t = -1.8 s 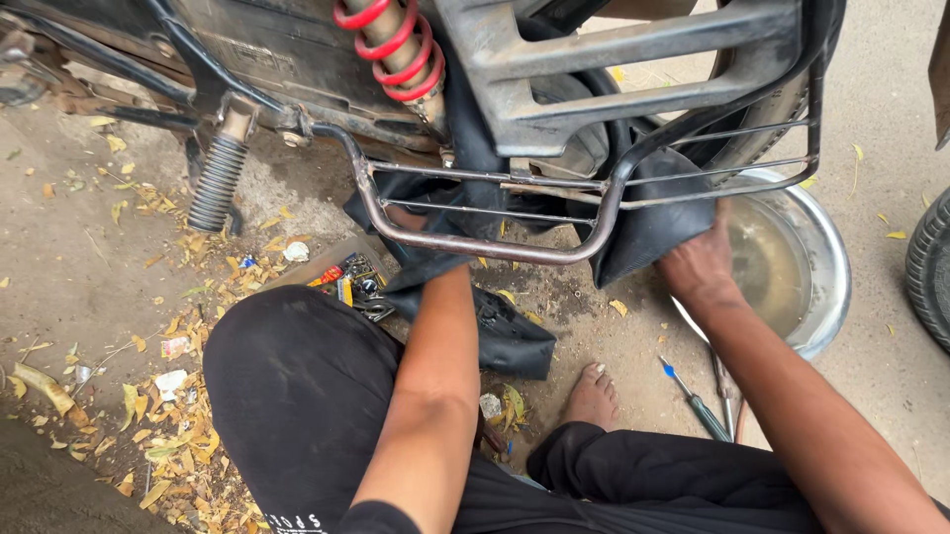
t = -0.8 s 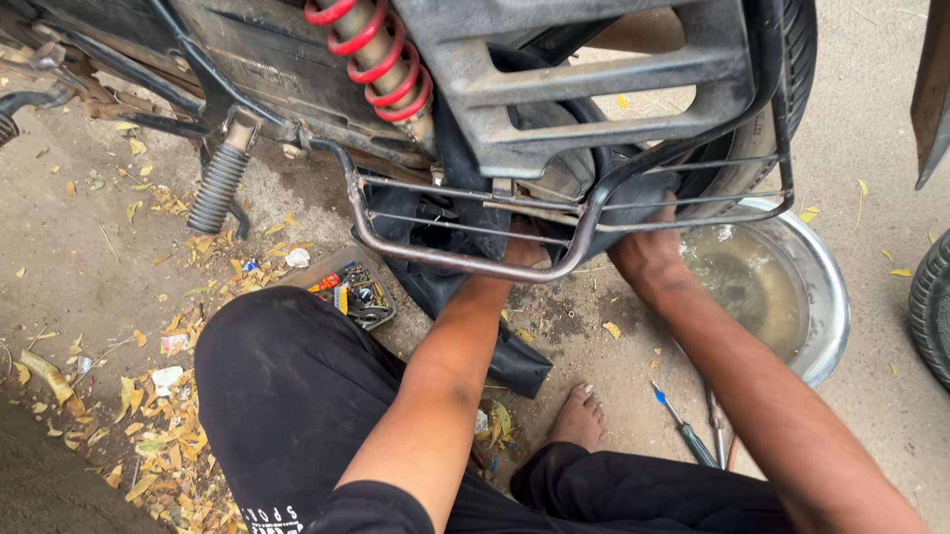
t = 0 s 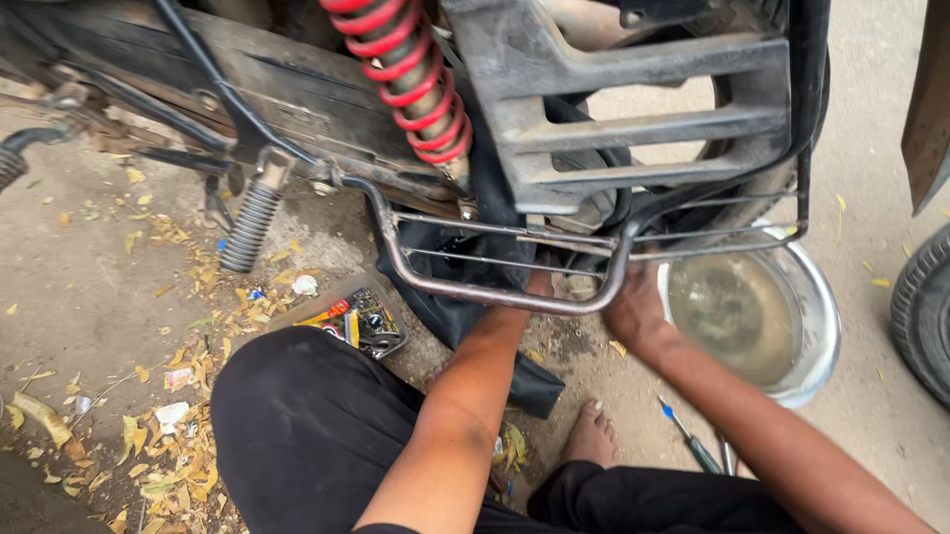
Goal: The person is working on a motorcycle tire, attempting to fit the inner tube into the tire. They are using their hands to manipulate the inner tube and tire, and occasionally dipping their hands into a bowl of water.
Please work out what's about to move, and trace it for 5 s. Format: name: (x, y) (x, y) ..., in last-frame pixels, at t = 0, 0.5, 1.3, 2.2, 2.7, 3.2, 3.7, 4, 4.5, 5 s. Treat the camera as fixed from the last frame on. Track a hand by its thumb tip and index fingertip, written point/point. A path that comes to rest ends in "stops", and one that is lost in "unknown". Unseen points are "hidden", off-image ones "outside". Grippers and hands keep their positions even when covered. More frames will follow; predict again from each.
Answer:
left hand: (556, 271)/(541, 232) (547, 272)/(534, 237) (557, 296)/(543, 293) (571, 271)/(544, 243) (570, 268)/(545, 244) (542, 270)/(517, 255) (520, 237)/(497, 229) (510, 255)/(488, 248) (514, 264)/(496, 257) (555, 268)/(544, 255)
right hand: (599, 279)/(598, 260) (551, 250)/(549, 240) (660, 219)/(659, 202) (591, 251)/(589, 236) (595, 252)/(593, 227) (592, 252)/(588, 220) (624, 252)/(627, 227) (609, 188)/(614, 164) (602, 243)/(597, 223) (593, 231)/(590, 217)

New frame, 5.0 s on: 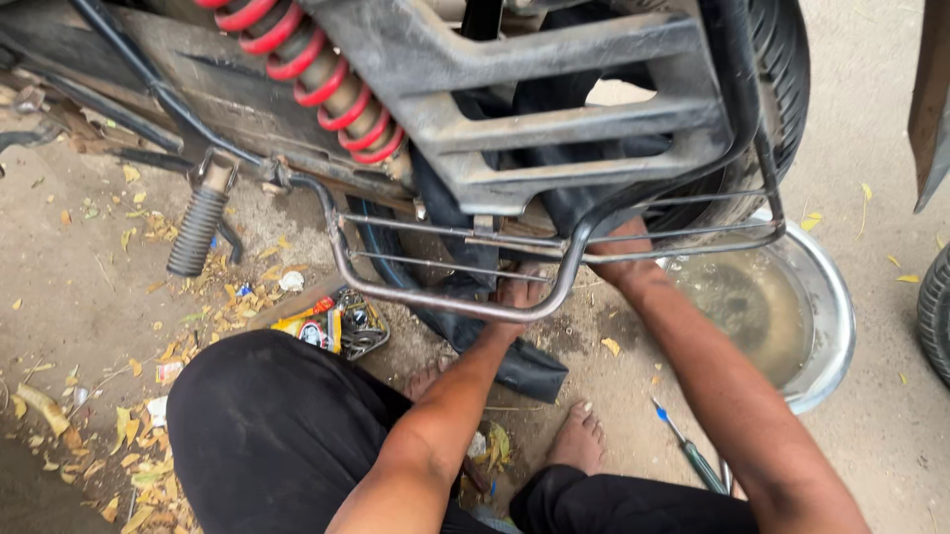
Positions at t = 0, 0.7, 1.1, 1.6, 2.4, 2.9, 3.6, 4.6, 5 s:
black rubber inner tube: (468, 264) (463, 264) (474, 259) (483, 181) (482, 252) (479, 242) (481, 240) (472, 250) (465, 257)
black motorcycle rear tire: (769, 133) (769, 133) (769, 133) (769, 133) (776, 77) (772, 163) (796, 156) (804, 105) (934, 145)
left hand: (544, 264)/(535, 251) (556, 271)/(534, 224) (565, 271)/(536, 221) (510, 254)/(477, 215) (550, 267)/(519, 240) (533, 207)/(507, 194) (569, 273)/(548, 220) (564, 247)/(549, 214) (690, 226)/(675, 185)
right hand: (577, 226)/(575, 211) (566, 217)/(561, 189) (578, 239)/(576, 228) (495, 196)/(498, 194) (655, 235)/(646, 212) (619, 223)/(611, 203) (599, 232)/(593, 219) (597, 244)/(594, 222) (641, 280)/(641, 276)

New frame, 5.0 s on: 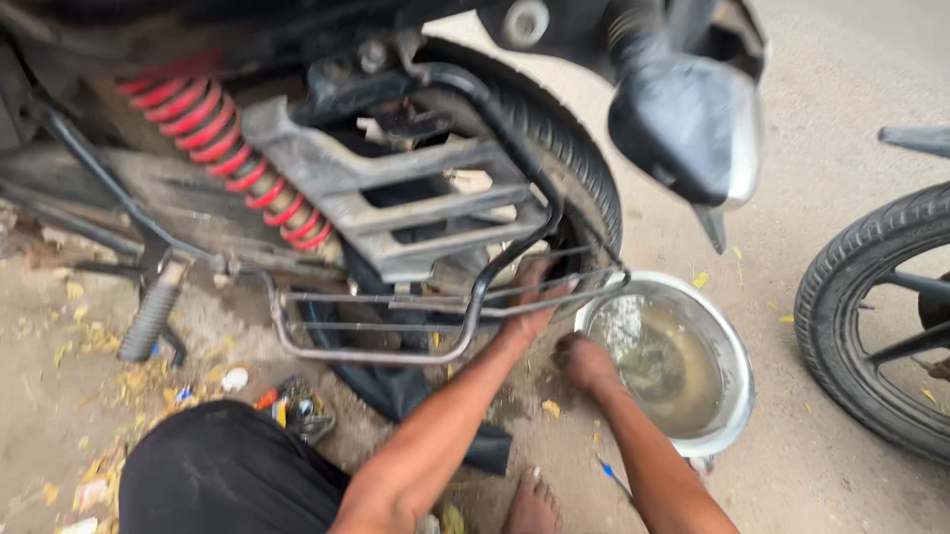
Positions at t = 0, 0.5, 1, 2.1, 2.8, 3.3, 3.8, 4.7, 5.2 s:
black rubber inner tube: (398, 338) (400, 332) (402, 301) (411, 337) (409, 327) (402, 346) (414, 341) (397, 334) (412, 324)
black motorcycle rear tire: (586, 208) (585, 204) (604, 175) (620, 199) (609, 209) (625, 208) (634, 218) (596, 210) (609, 166)
left hand: (580, 292)/(565, 262) (579, 305)/(558, 258) (432, 315)/(391, 291) (427, 344)/(392, 316) (489, 329)/(462, 292) (481, 342)/(458, 298) (486, 367)/(468, 318) (557, 302)/(556, 284) (546, 293)/(544, 277)
right hand: (558, 345)/(560, 343) (622, 263)/(593, 257) (601, 252)/(578, 239) (634, 228)/(608, 208) (510, 322)/(516, 307) (494, 302)/(496, 298) (489, 328)/(487, 317) (493, 378)/(497, 368) (583, 264)/(564, 267)

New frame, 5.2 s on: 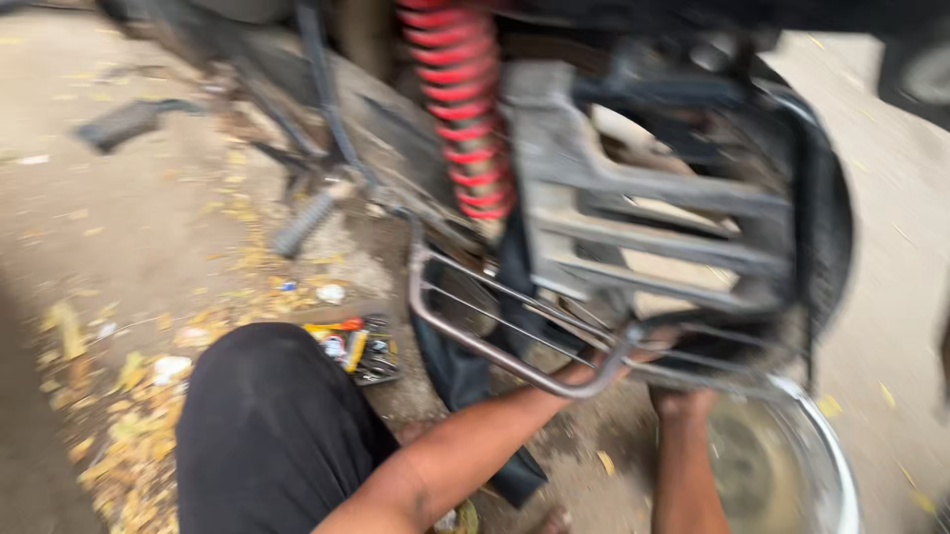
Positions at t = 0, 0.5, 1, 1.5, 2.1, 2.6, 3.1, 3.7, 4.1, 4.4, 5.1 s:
black rubber inner tube: (508, 319) (519, 301) (506, 318) (504, 325) (512, 315) (515, 318) (497, 326) (480, 320) (482, 334) (477, 317) (501, 316)
black motorcycle rear tire: (809, 252) (817, 241) (826, 292) (823, 303) (823, 284) (827, 295) (792, 288) (770, 286) (775, 290) (813, 295) (799, 334)
left hand: (663, 354)/(665, 334) (559, 324)/(543, 302) (557, 349)/(534, 311) (579, 378)/(569, 322) (577, 384)/(563, 325) (583, 386)/(582, 323) (616, 371)/(616, 346) (699, 398)/(661, 340) (645, 386)/(640, 333) (519, 343)/(498, 304) (523, 287)/(535, 291)
right hand: (715, 340)/(691, 333) (836, 314)/(799, 284) (807, 326)/(783, 319) (585, 365)/(593, 348) (596, 349)/(603, 338) (600, 369)/(598, 338) (575, 381)/(581, 361) (736, 376)/(713, 362) (736, 364)/(711, 332) (700, 354)/(664, 327) (732, 379)/(716, 387)

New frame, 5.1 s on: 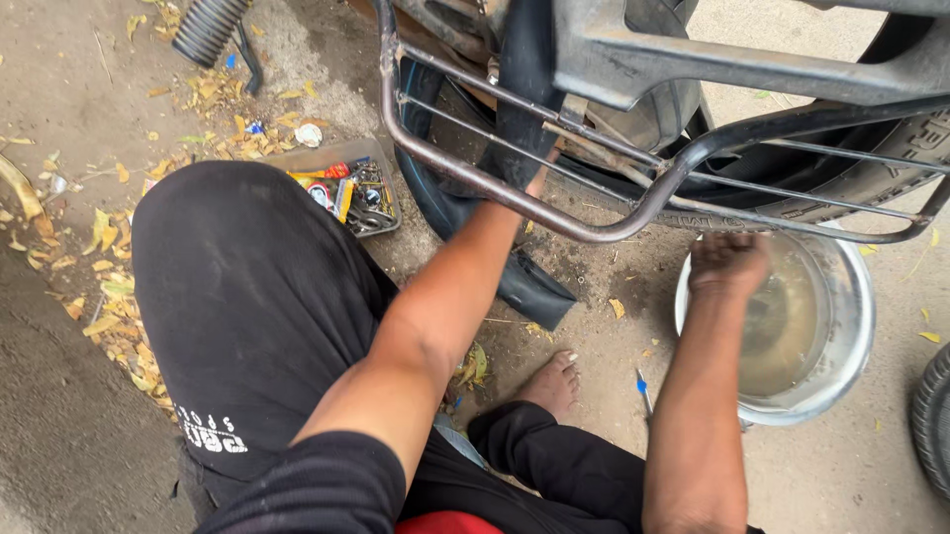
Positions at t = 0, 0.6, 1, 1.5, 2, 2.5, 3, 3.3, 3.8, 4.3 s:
black rubber inner tube: (512, 156) (513, 145) (536, 133) (505, 147) (497, 166) (491, 152) (440, 144) (430, 142) (421, 123) (425, 127)
black motorcycle rear tire: (883, 163) (886, 172) (929, 134) outside (918, 93) (886, 100) (773, 142) (751, 149) (744, 114) (744, 134)
left hand: (539, 118)/(553, 123) (535, 110)/(533, 121) (560, 125)/(558, 138) (586, 164)/(565, 139) (550, 203)/(544, 195) (532, 193)/(526, 165) (534, 217)/(533, 161) (534, 193)/(538, 150) (513, 211)/(514, 161) (506, 210)/(509, 165)
right hand: (773, 221)/(753, 230) (805, 193)/(775, 158) (895, 123)/(859, 92) (916, 144)/(889, 102) (865, 159)/(855, 132) (503, 232)/(519, 217) (590, 195)/(597, 170) (607, 194)/(608, 178) (578, 186)/(578, 181) (515, 188)/(522, 176)

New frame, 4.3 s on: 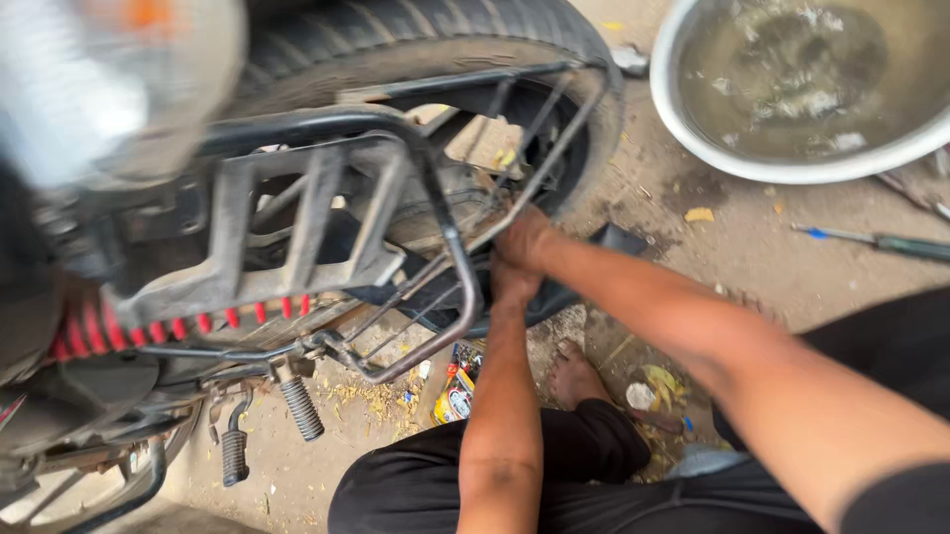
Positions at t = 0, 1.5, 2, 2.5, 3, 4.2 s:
black rubber inner tube: (445, 297) (472, 280) (501, 249) (530, 219) (515, 222) (507, 232)
black motorcycle rear tire: (542, 67) outside outside outside outside outside
left hand: (548, 260)/(517, 238) (635, 159)/(580, 150) (625, 126)/(578, 115) (604, 147)/(579, 126) (552, 207)/(532, 192) (554, 197)/(535, 180)
right hand: (516, 258)/(516, 243) (556, 149)/(554, 142) (573, 123)/(568, 117) (589, 127)/(589, 116) (543, 202)/(538, 192) (574, 152)/(563, 134)

